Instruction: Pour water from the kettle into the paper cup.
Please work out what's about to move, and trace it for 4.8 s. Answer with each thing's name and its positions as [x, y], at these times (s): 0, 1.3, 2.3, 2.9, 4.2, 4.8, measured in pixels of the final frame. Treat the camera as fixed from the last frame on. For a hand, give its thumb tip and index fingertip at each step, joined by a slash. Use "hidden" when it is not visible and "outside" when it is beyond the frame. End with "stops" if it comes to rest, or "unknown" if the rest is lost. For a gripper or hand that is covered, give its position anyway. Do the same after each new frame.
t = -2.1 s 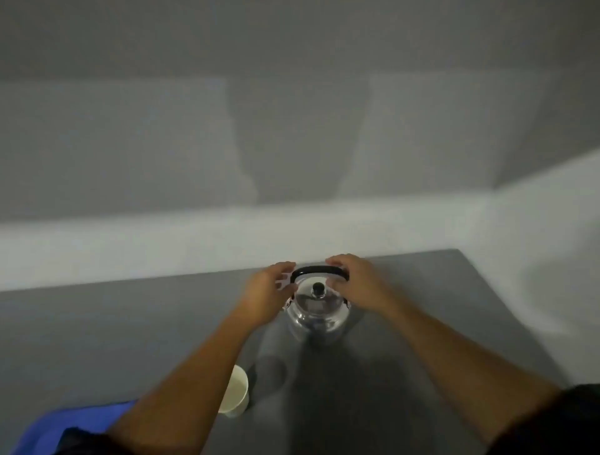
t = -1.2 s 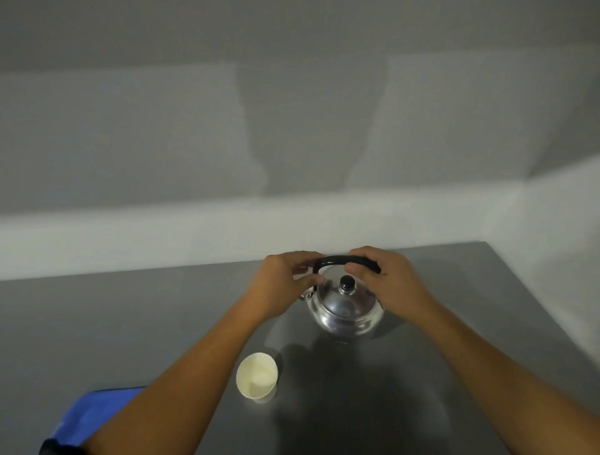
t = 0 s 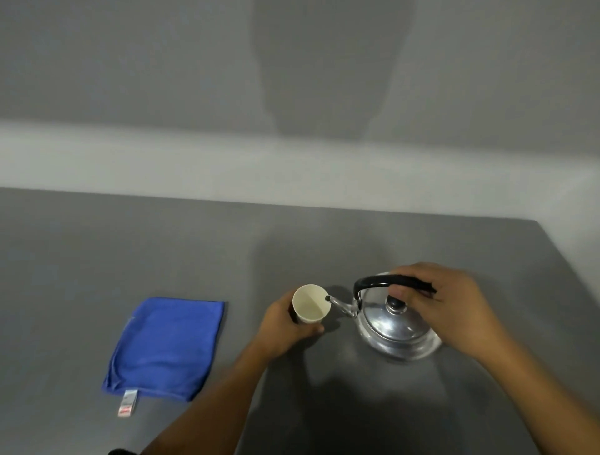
silver kettle with black handle: [397, 321] [411, 309] [411, 301] [412, 298] [404, 309] [396, 308]
left hand: [321, 332]/[313, 296] [320, 333]/[311, 297] [320, 332]/[308, 296] [321, 333]/[311, 297] [318, 335]/[310, 297] [284, 280]/[301, 253]
right hand: [391, 291]/[385, 280] [362, 270]/[361, 269] [360, 270]/[359, 268] [358, 269]/[358, 267] [375, 276]/[374, 273] [394, 284]/[404, 283]

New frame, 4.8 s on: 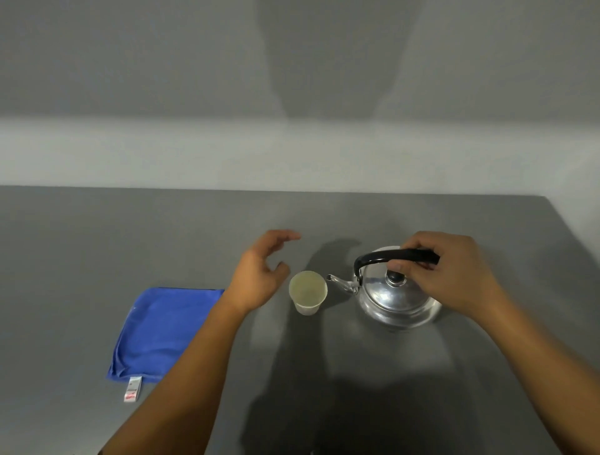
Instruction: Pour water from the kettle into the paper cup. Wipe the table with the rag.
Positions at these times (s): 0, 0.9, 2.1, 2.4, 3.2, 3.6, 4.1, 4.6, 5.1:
silver kettle with black handle: [397, 291] [385, 236] [381, 239] [390, 236] stops
blue rag with white tag: [164, 333] [164, 333] [164, 333] [164, 333] [164, 333] [164, 338] [159, 345] [176, 413] [242, 439]
left hand: [280, 266]/[295, 238] [380, 208]/[390, 197] [339, 216]/[346, 211] [275, 248]/[279, 244] [153, 333]/[157, 320] [147, 335]/[147, 308] [133, 336]/[146, 312] [157, 400]/[159, 365] [214, 434]/[220, 404]
right hand: [389, 266]/[399, 264] [415, 204]/[413, 194] [407, 201]/[401, 197] [338, 234]/[331, 233] [206, 333]/[226, 313] [203, 333]/[197, 321] [196, 333]/[191, 313] [233, 402]/[225, 365] [287, 436]/[279, 406]

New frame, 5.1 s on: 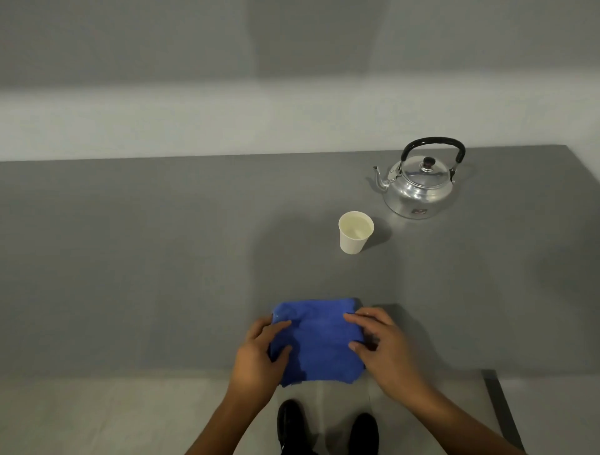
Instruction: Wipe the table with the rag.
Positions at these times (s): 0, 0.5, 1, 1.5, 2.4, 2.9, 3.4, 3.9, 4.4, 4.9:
blue rag with white tag: [318, 341] [321, 337] [328, 338] [324, 318] [313, 325] [307, 284] [294, 268] [282, 257] [272, 270] [299, 272]
left hand: [287, 346]/[291, 321] [338, 345]/[328, 314] [346, 371]/[352, 339] [356, 325]/[346, 294] [335, 349]/[336, 316] [339, 293]/[335, 264] [319, 270]/[315, 247] [302, 261]/[301, 241] [294, 283]/[296, 257] [317, 286]/[323, 267]
right hand: [350, 345]/[343, 318] [382, 329]/[377, 311] [394, 323]/[394, 297] [397, 322]/[395, 297] [384, 320]/[382, 289] stops

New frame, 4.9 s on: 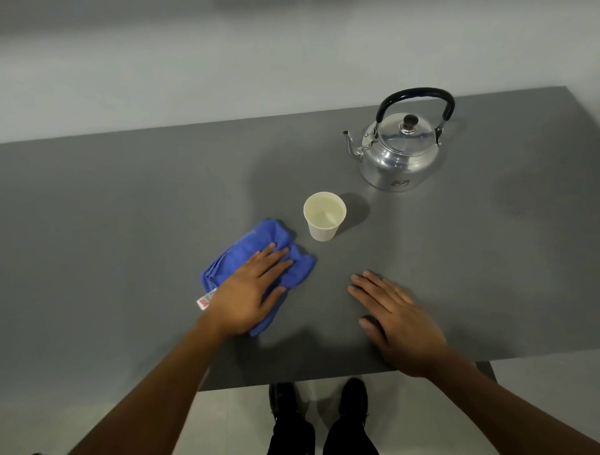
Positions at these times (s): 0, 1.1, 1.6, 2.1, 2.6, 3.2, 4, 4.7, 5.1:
blue rag with white tag: [259, 274] [256, 231] [229, 257] [313, 314] [321, 315] [333, 318] [404, 284] [394, 256] [399, 269]
left hand: [284, 286]/[290, 261] [277, 230]/[282, 207] [250, 257]/[255, 239] [329, 303]/[334, 279] [265, 324]/[263, 295] [263, 323]/[263, 294] [274, 326]/[269, 285] stops
right hand: [363, 315]/[355, 282] [361, 313]/[353, 282] [363, 314]/[355, 281] [360, 302]/[358, 271] [302, 322]/[294, 295] [318, 323]/[303, 304] [389, 290]/[377, 263] [380, 261]/[367, 238] [396, 272]/[378, 252]

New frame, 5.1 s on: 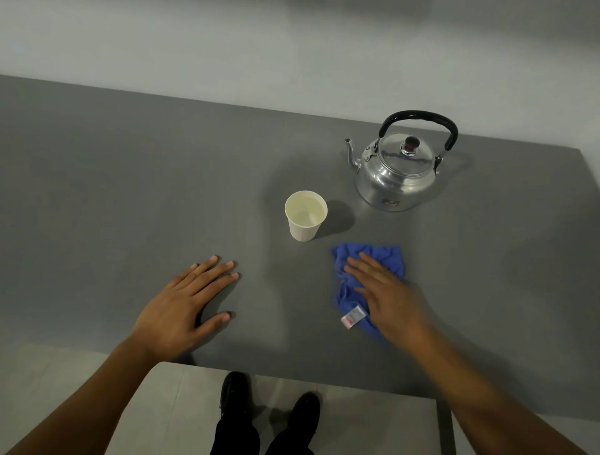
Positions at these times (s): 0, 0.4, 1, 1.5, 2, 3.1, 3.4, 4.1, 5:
blue rag with white tag: [367, 286] [353, 265] [355, 259] [339, 296] [321, 291] [287, 309] [284, 316] [261, 312] [206, 248]
left hand: [229, 311]/[234, 270] [228, 311]/[233, 270] [228, 311]/[233, 270] [227, 310]/[233, 269] [226, 311]/[232, 270] [284, 302]/[292, 282] [302, 322]/[306, 288] [271, 330]/[288, 302] [217, 256]/[230, 235]
right hand: [364, 288]/[351, 264] [343, 266]/[332, 246] [348, 260]/[337, 240] [334, 303]/[319, 280] [305, 291]/[300, 266] [350, 304]/[346, 277] [341, 311]/[341, 285] [331, 313]/[328, 288] [330, 312]/[327, 287]

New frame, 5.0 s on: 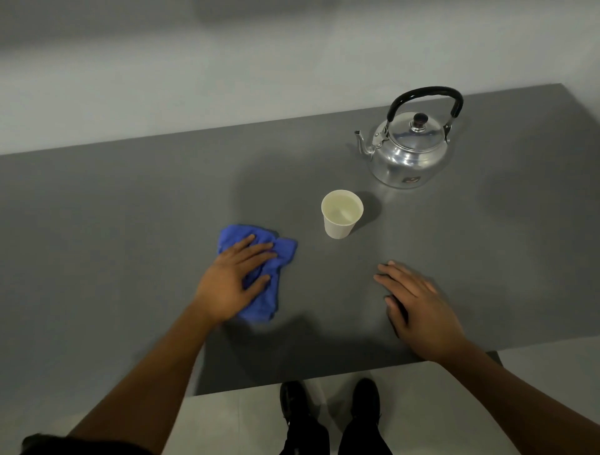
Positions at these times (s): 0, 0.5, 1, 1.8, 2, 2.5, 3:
blue rag with white tag: [256, 270] [261, 263] [309, 295] [315, 306] [317, 308] [277, 307] [195, 286]
left hand: [269, 275]/[273, 252] [265, 269]/[273, 249] [327, 299]/[325, 269] [299, 296]/[282, 298] [296, 298]/[289, 308] [237, 287]/[234, 285] [145, 286]/[160, 252]
right hand: [389, 298]/[379, 275] [388, 298]/[378, 275] [389, 300]/[379, 275] [334, 289]/[342, 294] [330, 295]/[338, 293] [317, 276]/[308, 262] [235, 285]/[214, 239]

